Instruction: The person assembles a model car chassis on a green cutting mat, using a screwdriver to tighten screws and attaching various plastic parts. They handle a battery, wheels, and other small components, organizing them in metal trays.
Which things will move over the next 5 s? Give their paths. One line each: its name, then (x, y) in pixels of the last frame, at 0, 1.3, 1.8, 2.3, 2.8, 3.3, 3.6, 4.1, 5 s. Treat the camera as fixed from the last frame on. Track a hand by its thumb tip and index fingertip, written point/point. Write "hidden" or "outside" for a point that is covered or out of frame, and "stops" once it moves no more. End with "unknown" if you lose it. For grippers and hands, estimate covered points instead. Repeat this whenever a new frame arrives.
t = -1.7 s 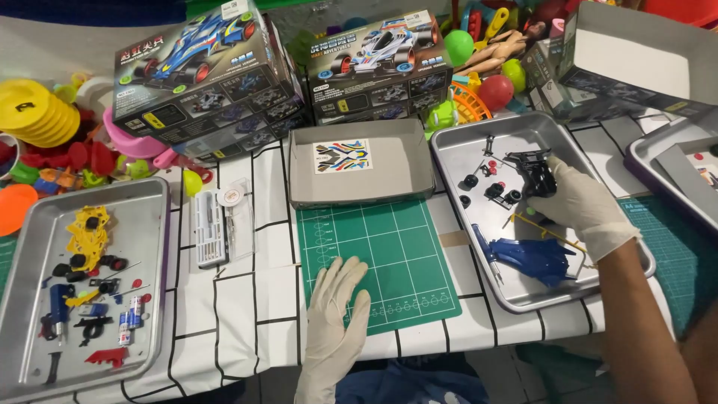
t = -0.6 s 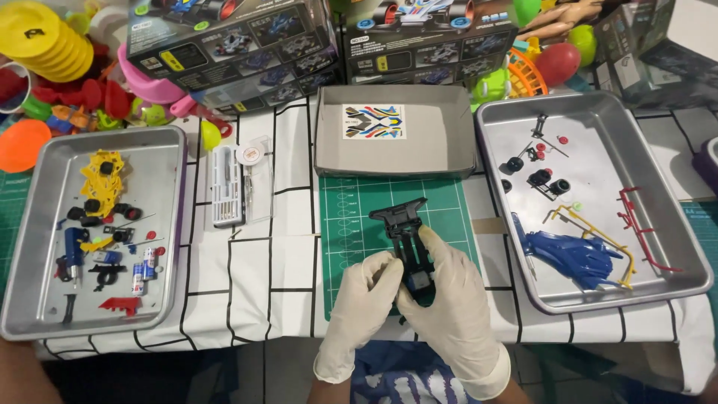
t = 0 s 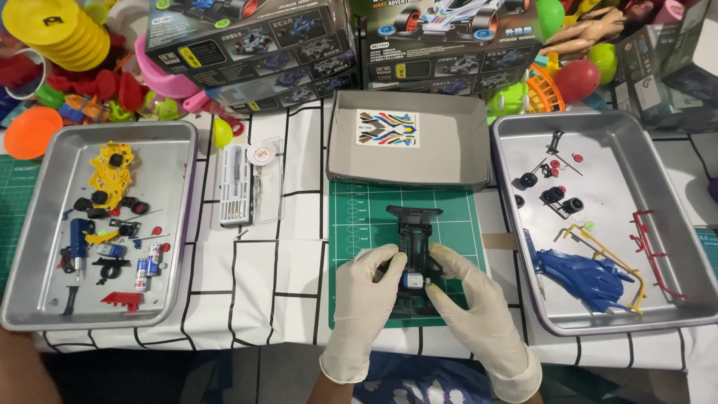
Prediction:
blue and white AA battery: (154, 259) hidden hidden (248, 287) (440, 293) (447, 259) (435, 248) (429, 245) (420, 247)
left hand: (402, 258)/(406, 257) (146, 257)/(145, 250) (143, 251)/(140, 265) (249, 285)/(246, 266) (443, 306)/(430, 282) (381, 234)/(385, 220) (394, 236)/(394, 228) (405, 232)/(398, 231) (408, 235)/(391, 235)
right hand: (431, 287)/(433, 248) (442, 284)/(441, 251) (442, 285)/(442, 251) (461, 275)/(463, 252) (445, 303)/(446, 279) (446, 258)/(449, 236) (435, 248)/(437, 228) (429, 244)/(435, 225) (420, 258)/(424, 235)

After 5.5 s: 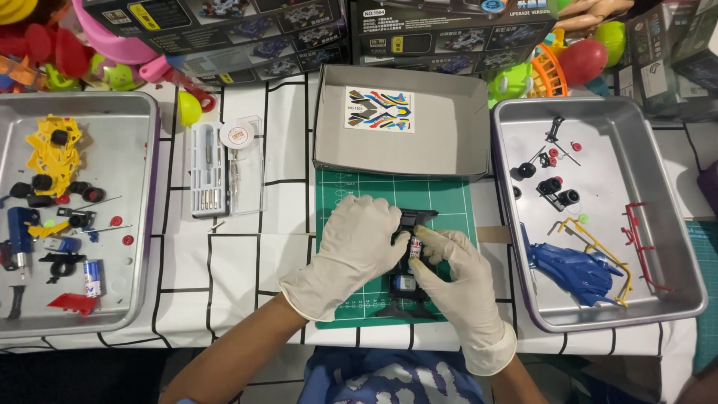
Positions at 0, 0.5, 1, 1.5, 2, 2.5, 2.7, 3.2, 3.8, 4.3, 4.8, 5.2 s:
blue and white AA battery: (92, 278) (92, 278) (92, 278) (92, 278) (92, 278) (92, 278) (92, 278) (83, 276) (82, 265) (445, 346) (433, 313) (422, 298)
left hand: (408, 234)/(382, 226) (406, 234)/(385, 227) (408, 235)/(388, 227) (385, 236)/(387, 228) (394, 239)/(383, 239) (394, 239)/(391, 235) (362, 248)/(356, 231) (98, 284)/(88, 283) (85, 277)/(86, 275) (446, 356)/(444, 344) (434, 334)/(423, 309) (413, 314)/(416, 305)
right hand: (414, 261)/(418, 231) (411, 266)/(415, 234) (416, 259)/(413, 246) (439, 256)/(428, 249) (439, 261)/(423, 250) (442, 260)/(426, 250) (449, 260)/(444, 238) (449, 265)/(443, 241) (466, 263)/(459, 240) (462, 331)/(457, 319) (450, 303)/(458, 297) (416, 326)/(430, 276)

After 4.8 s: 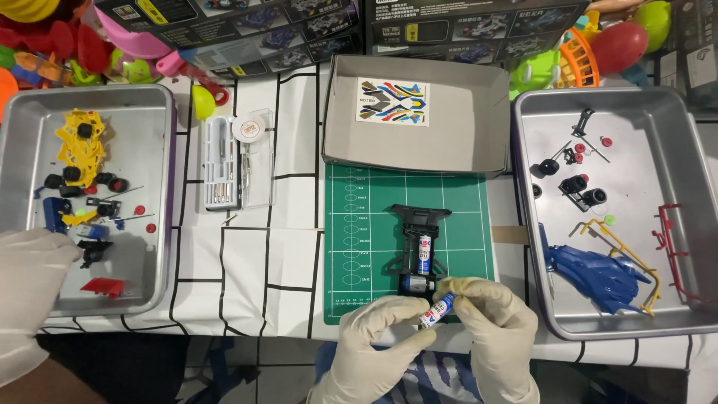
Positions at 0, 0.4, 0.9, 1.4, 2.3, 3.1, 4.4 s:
blue and white AA battery: (436, 311) (425, 295) (421, 264) (413, 257) (414, 251) (414, 252) (409, 247)
left hand: (435, 333)/(425, 307) (416, 311)/(419, 303) (422, 310)/(382, 251) (433, 324)/(388, 255) (428, 324)/(391, 256) (432, 322)/(390, 256) (421, 254)/(393, 209)
right hand: (454, 301)/(463, 296) (418, 323)/(433, 274) (420, 283)/(417, 250) (413, 277)/(411, 261) (415, 270)/(412, 261) (418, 271)/(411, 264) (434, 266)/(445, 234)

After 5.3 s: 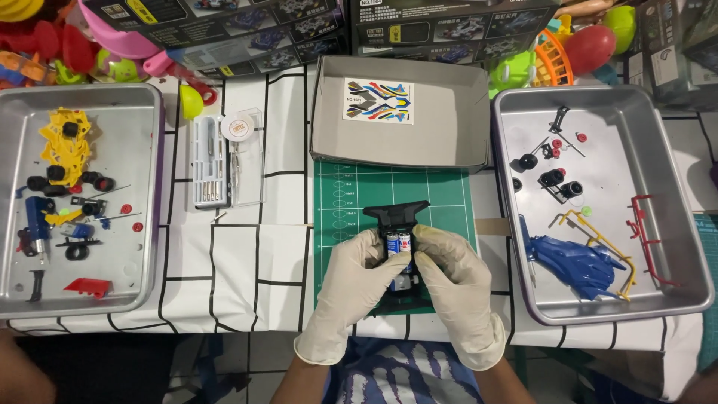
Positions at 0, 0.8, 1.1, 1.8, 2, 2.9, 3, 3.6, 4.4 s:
black model car chassis: (399, 258) (397, 264) (398, 264) (403, 277) stops
blue and white AA battery: (405, 248) (402, 254) (403, 256) (409, 269) stops
blue and white AA battery: (393, 248) (389, 253) (389, 254) (397, 267) stops
blue-handled screwdriver: hidden (530, 245) (529, 238) (503, 248) (466, 256) (457, 266) (455, 267) stops
left hand: (409, 253)/(406, 241) (405, 258)/(398, 239) (406, 259)/(400, 242) (413, 273)/(409, 262) (417, 272)/(411, 267) (415, 273)/(415, 263) stops
right hand: (418, 257)/(422, 235) (560, 236)/(553, 224) (533, 242)/(521, 238) (501, 248)/(502, 231) (467, 258)/(465, 242) (457, 267)/(454, 253) (453, 269)/(449, 252) stops

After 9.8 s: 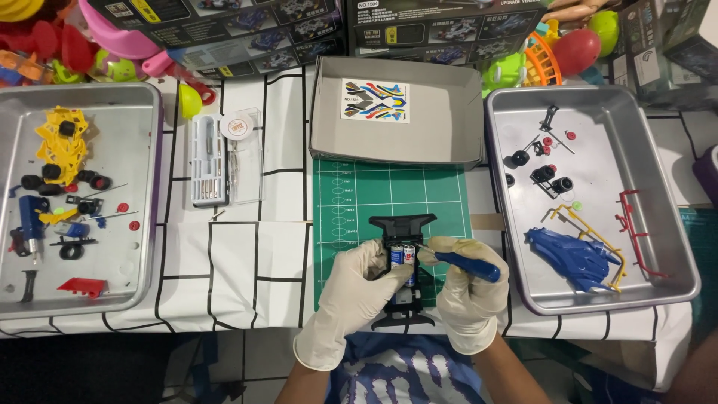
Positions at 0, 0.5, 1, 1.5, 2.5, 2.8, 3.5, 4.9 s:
black model car chassis: (403, 270) (401, 270) (402, 271) (400, 270) (397, 263) (394, 265) (395, 240) (400, 248)
blue and white AA battery: (409, 261) (408, 261) (410, 261) (408, 258) (404, 250) (405, 252) hidden (120, 284)
blue and white AA battery: (397, 260) (396, 260) (396, 260) (394, 258) (388, 251) (385, 252) (392, 245) (392, 235)
blue-handled screwdriver: (462, 263) (456, 263) (450, 257) (443, 245) (528, 244) stops
left hand: (412, 268)/(413, 252) (411, 266)/(411, 254) (414, 265)/(410, 247) (413, 263)/(410, 246) (405, 259)/(393, 243) (404, 258)/(396, 234) (397, 257)/(382, 252) (397, 242)/(407, 217)
right hand: (461, 262)/(462, 250) (447, 268)/(445, 257) (442, 261)/(439, 254) (437, 257)/(437, 241) (440, 253)/(427, 216) (406, 259)/(404, 240) (100, 264)/(90, 258) (404, 250)/(392, 216)

